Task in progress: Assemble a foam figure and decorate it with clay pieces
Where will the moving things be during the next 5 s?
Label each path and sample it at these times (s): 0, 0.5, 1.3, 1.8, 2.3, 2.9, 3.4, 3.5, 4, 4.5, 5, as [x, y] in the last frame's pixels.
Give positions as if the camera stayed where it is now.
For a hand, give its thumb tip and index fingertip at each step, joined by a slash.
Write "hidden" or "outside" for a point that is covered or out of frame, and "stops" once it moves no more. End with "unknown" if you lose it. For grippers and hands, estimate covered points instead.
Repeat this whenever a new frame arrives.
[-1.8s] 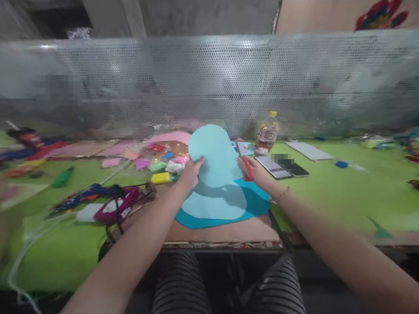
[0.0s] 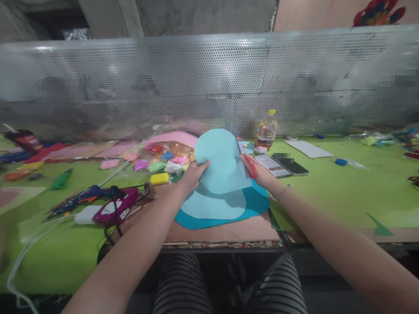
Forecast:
light blue foam piece (trimmed): [220, 162] [221, 162] [223, 160] [228, 180] [223, 182] [219, 192] [233, 165] [234, 168] [226, 175] [215, 169] [217, 171]
red-handled scissors: [248, 163] [247, 162] [261, 154] [254, 157] [249, 158] [242, 162] [258, 157] [259, 156] [248, 160] [250, 163] [245, 166]
left hand: [212, 162]/[212, 158] [212, 163]/[212, 159] [192, 151]/[207, 154] [215, 168]/[214, 169] [214, 171]/[215, 172] [226, 174]/[226, 173] [210, 158]/[208, 155] [206, 155]/[211, 159] [213, 167]/[210, 169] [203, 161]/[202, 161] [203, 160]/[202, 161]
right hand: [239, 157]/[243, 165] [238, 158]/[240, 162] [249, 155]/[253, 151] [243, 161]/[247, 153] [238, 163]/[242, 155] [229, 168]/[235, 158] [244, 158]/[243, 153] [245, 157]/[244, 152] [237, 165]/[245, 160] [239, 163]/[244, 162] [237, 165]/[239, 168]

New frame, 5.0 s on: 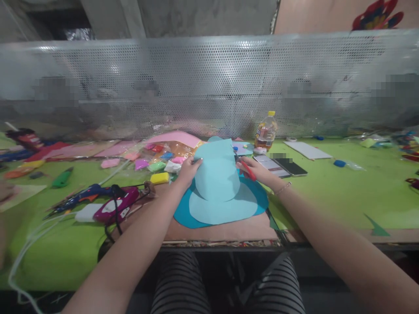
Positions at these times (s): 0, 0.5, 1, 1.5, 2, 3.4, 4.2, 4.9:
light blue foam piece (trimmed): [217, 171] [217, 172] [217, 171] [216, 172] [216, 173] [215, 177] [215, 183] [214, 187]
red-handled scissors: [245, 167] [244, 166] [244, 166] [244, 166] [245, 167] [247, 167] [252, 169] [257, 172]
left hand: [203, 161]/[202, 161] [204, 161]/[203, 161] [203, 160]/[202, 161] [203, 160]/[202, 161] [203, 160]/[202, 161] [206, 162]/[205, 163] [209, 165]/[207, 167] [210, 168]/[209, 170]
right hand: [236, 165]/[239, 169] [235, 165]/[240, 170] [235, 163]/[239, 170] [235, 162]/[240, 171] [235, 165]/[241, 171] [237, 163]/[243, 171] [242, 170]/[248, 174] [246, 173]/[253, 178]

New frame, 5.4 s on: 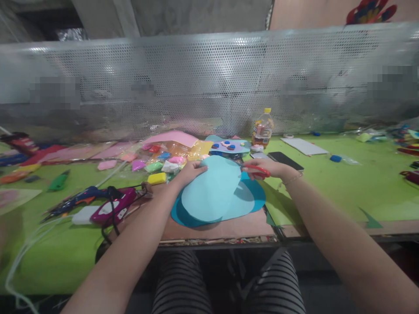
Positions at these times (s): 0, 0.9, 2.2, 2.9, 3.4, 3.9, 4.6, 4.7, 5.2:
light blue foam piece (trimmed): [211, 188] [211, 169] [215, 167] stops
red-handled scissors: [254, 170] [241, 165] stops
left hand: [209, 169]/[207, 171] [199, 158]/[198, 158] stops
right hand: [243, 171]/[250, 176] [234, 161]/[238, 167] [231, 159]/[238, 167] [233, 159]/[239, 167] [230, 162]/[239, 170] [230, 162]/[238, 169] [230, 162]/[239, 169] [230, 163]/[238, 169] [231, 159]/[239, 167]

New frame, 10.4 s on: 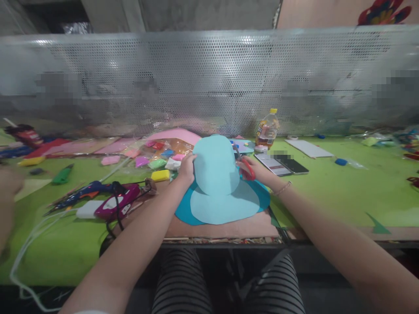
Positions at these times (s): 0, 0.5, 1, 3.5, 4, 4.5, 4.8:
light blue foam piece (trimmed): [216, 166] [196, 148] [204, 169] [190, 161] stops
red-handled scissors: [245, 166] [251, 159] [246, 162] [250, 170] [236, 171] hidden hidden
blue hot glue gun: [82, 193] hidden hidden hidden [156, 117] [256, 139] [255, 138]
left hand: [198, 157]/[195, 158] [189, 156]/[189, 154] [211, 166]/[207, 168] unknown
right hand: [234, 163]/[240, 166] [250, 150]/[242, 159] [246, 151]/[238, 161] [250, 166]/[254, 171] [239, 163]/[224, 162] [251, 159]/[245, 166] [249, 163]/[244, 166]

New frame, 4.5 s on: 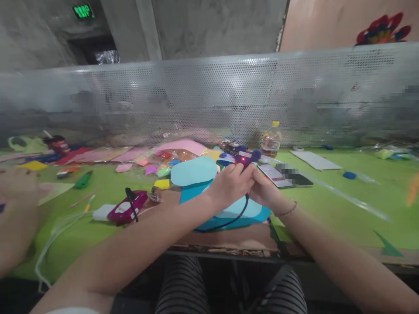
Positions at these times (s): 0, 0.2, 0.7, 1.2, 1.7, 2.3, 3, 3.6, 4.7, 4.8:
light blue foam piece (trimmed): [193, 171] [193, 171] [193, 171] [193, 171] [185, 169] [176, 172] stops
light blue foam oval: [239, 209] [239, 209] [239, 209] [239, 209] [239, 209] [237, 197] [228, 187] [218, 182] [203, 166] [201, 165]
teal foam sheet: [226, 214] [226, 214] [226, 214] [226, 214] [226, 214] [226, 214] [218, 203] stops
blue hot glue gun: [244, 157] [244, 156] [254, 153] [260, 152] [262, 150] [258, 153] [257, 157] [246, 164] [244, 170] [242, 174]
left hand: [247, 179]/[249, 176] [245, 181]/[251, 175] [233, 179]/[242, 176] [235, 193]/[231, 184] [214, 171]/[216, 172] [226, 193]/[227, 183] [221, 203]/[222, 186] [213, 201]/[216, 189] [202, 176]/[199, 177] [201, 173]/[200, 174]
right hand: [249, 172]/[244, 177] [245, 175]/[242, 178] [243, 176]/[243, 165] [254, 169]/[255, 167] [256, 167]/[257, 167] [253, 164]/[257, 168] [251, 162]/[251, 165] [244, 171]/[245, 179] [241, 174]/[239, 184] [237, 180]/[238, 188]

